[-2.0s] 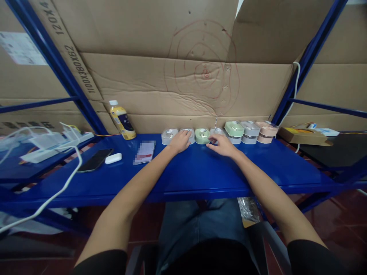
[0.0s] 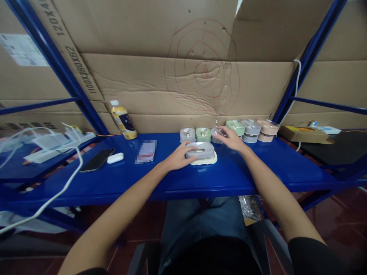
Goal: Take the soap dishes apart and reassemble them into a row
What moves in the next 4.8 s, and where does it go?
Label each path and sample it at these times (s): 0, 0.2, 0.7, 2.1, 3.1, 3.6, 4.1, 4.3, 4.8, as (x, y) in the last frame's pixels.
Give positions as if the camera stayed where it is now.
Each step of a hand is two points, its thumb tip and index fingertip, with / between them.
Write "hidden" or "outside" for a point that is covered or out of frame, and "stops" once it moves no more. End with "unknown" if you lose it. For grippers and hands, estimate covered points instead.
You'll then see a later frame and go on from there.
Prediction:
grey soap dish: (188, 135) (188, 135) (188, 135) (188, 135) (188, 135) (186, 146) (195, 155) (199, 158) (198, 151)
grey soap dish: (200, 150) (205, 156) (202, 154) (205, 144) (218, 127) stops
clear soap dish lid: (188, 133) (188, 133) (188, 133) (188, 133) (188, 133) (186, 143) (195, 152) (200, 149) (222, 139)
clear soap dish lid: (221, 133) (213, 142) (202, 151) (205, 140) (217, 124) stops
left hand: (197, 157)/(198, 150) (203, 165)/(201, 144) (203, 166)/(200, 141) (197, 154)/(192, 138) (193, 147)/(191, 133) (193, 148)/(183, 136) (194, 165)/(197, 143) (195, 165)/(197, 139) (197, 156)/(198, 154)
right hand: (214, 135)/(215, 129) (207, 153)/(204, 139) (201, 163)/(195, 145) (208, 152)/(205, 135) (208, 126)/(216, 118) (196, 145)/(197, 137) (195, 166)/(191, 141) (200, 158)/(197, 143) (216, 142)/(217, 136)

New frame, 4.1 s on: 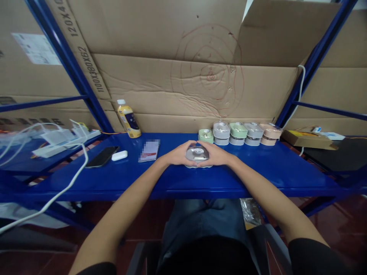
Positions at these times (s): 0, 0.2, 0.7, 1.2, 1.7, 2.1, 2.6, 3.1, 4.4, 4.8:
grey soap dish: (197, 156) (202, 158) (200, 152) (198, 153) (205, 156) (204, 156) (194, 151) (187, 139) (186, 136) (186, 136)
green soap dish: (206, 136) (206, 136) (206, 136) (206, 136) (206, 136) (206, 136) (206, 136) (204, 137) (202, 155) (196, 146)
clear soap dish lid: (197, 153) (202, 150) (224, 140) (223, 137) (204, 151) (204, 152) (194, 149) (187, 136) (186, 133) (186, 133)
clear soap dish lid: (206, 134) (206, 134) (206, 134) (206, 134) (206, 134) (206, 134) (206, 134) (204, 134) (223, 145) (224, 151)
left hand: (197, 165)/(200, 144) (197, 165)/(200, 140) (199, 157)/(201, 154) (197, 158)/(198, 152) (203, 167)/(197, 137) (203, 169)/(204, 145) (195, 162)/(186, 148) (191, 145)/(184, 138) (200, 163)/(201, 156) (193, 153)/(192, 148)
right hand: (197, 167)/(194, 142) (202, 159)/(200, 143) (218, 144)/(219, 137) (219, 140)/(220, 134) (203, 162)/(201, 142) (204, 165)/(200, 145) (204, 153)/(204, 139) (198, 147)/(200, 137) (220, 154)/(220, 142) (223, 163)/(225, 148)

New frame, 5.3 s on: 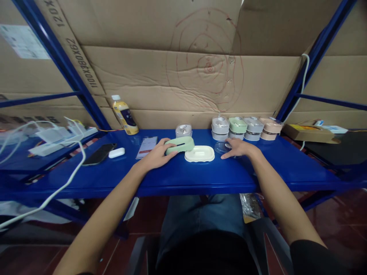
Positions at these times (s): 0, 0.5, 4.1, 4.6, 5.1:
green soap dish: (179, 145) (202, 150) stops
clear soap dish lid: (222, 147) (224, 137) (202, 148) stops
left hand: (178, 152)/(177, 147) (200, 157)/(200, 149) unknown
right hand: (221, 159)/(224, 144) (217, 146)/(223, 132) unknown

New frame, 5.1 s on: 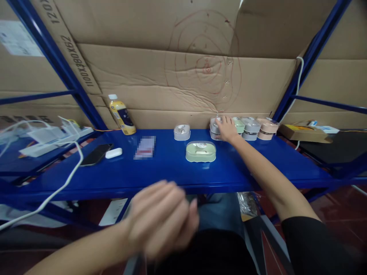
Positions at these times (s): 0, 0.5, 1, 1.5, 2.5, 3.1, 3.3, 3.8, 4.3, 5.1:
grey soap dish: (217, 125) (216, 122) (220, 117) (216, 134) (202, 152) (200, 153) (201, 153) (188, 139) (198, 150) (201, 152)
green soap dish: (201, 152) (204, 152) (195, 136) (198, 135) (196, 132) stops
clear soap dish lid: (217, 122) (216, 119) (222, 115) (218, 131) (203, 149) (203, 143) (221, 135) (218, 137) (215, 138) (201, 149)
clear soap dish lid: (201, 148) (202, 147) (200, 140) (198, 132) (196, 129) stops
left hand: (196, 191)/(192, 197) (206, 161)/(206, 140) (208, 136)/(200, 129) (196, 139)/(200, 134) (193, 136)/(188, 128) (196, 162)/(196, 136) (200, 162)/(202, 147) (185, 142)/(186, 144) (197, 159)/(199, 148) (200, 164)/(196, 138)
right hand: (216, 137)/(216, 120) (218, 131)/(217, 117) (220, 127)/(226, 110) (219, 147)/(220, 125) (200, 165)/(204, 144) (208, 154)/(202, 135) (217, 144)/(215, 133) (218, 144)/(220, 137) (211, 148)/(211, 130) (204, 161)/(199, 142)

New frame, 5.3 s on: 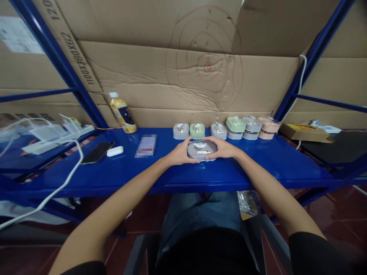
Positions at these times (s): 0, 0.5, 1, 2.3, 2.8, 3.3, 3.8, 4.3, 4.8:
grey soap dish: (202, 150) (202, 151) (202, 150) (181, 124) stops
grey soap dish: (218, 131) (218, 131) (218, 131) (218, 131) (217, 140) (205, 155) (199, 145) (202, 152) (202, 154)
clear soap dish lid: (202, 147) (202, 148) (202, 147) (181, 121) stops
clear soap dish lid: (218, 128) (218, 128) (218, 128) (218, 128) (218, 137) (201, 146) (216, 134) (221, 131) (202, 151)
left hand: (200, 163)/(197, 137) (199, 163)/(196, 138) (196, 161)/(195, 138) (170, 137)/(170, 130) (176, 137)/(175, 133) (198, 165)/(197, 137) (194, 150)/(196, 147) (197, 160)/(201, 150) (201, 166)/(198, 137)
right hand: (206, 160)/(200, 141) (206, 159)/(201, 141) (207, 164)/(203, 142) (182, 121)/(195, 118) (212, 140)/(223, 133) (205, 156)/(201, 136) (213, 141)/(217, 130) (214, 138)/(216, 126) (205, 165)/(195, 144)

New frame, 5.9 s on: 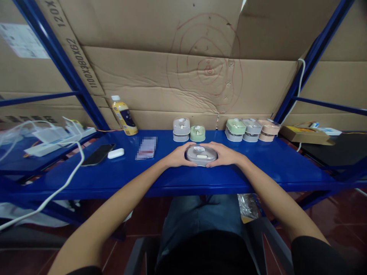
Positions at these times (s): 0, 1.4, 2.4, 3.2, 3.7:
grey soap dish: (201, 155) (198, 126) stops
green soap dish: (236, 126) (233, 125) (227, 119) (199, 153) (199, 144)
clear soap dish lid: (201, 152) (198, 123) stops
clear soap dish lid: (236, 123) (233, 122) (228, 115) (199, 149) (221, 133)
left hand: (197, 167)/(199, 145) (186, 143)/(184, 143) (192, 148)/(188, 148) (199, 166)/(198, 140) (194, 149)/(196, 148)
right hand: (206, 169)/(197, 145) (225, 130)/(236, 119) (227, 125)/(230, 115) (199, 164)/(195, 141) (216, 134)/(216, 130)

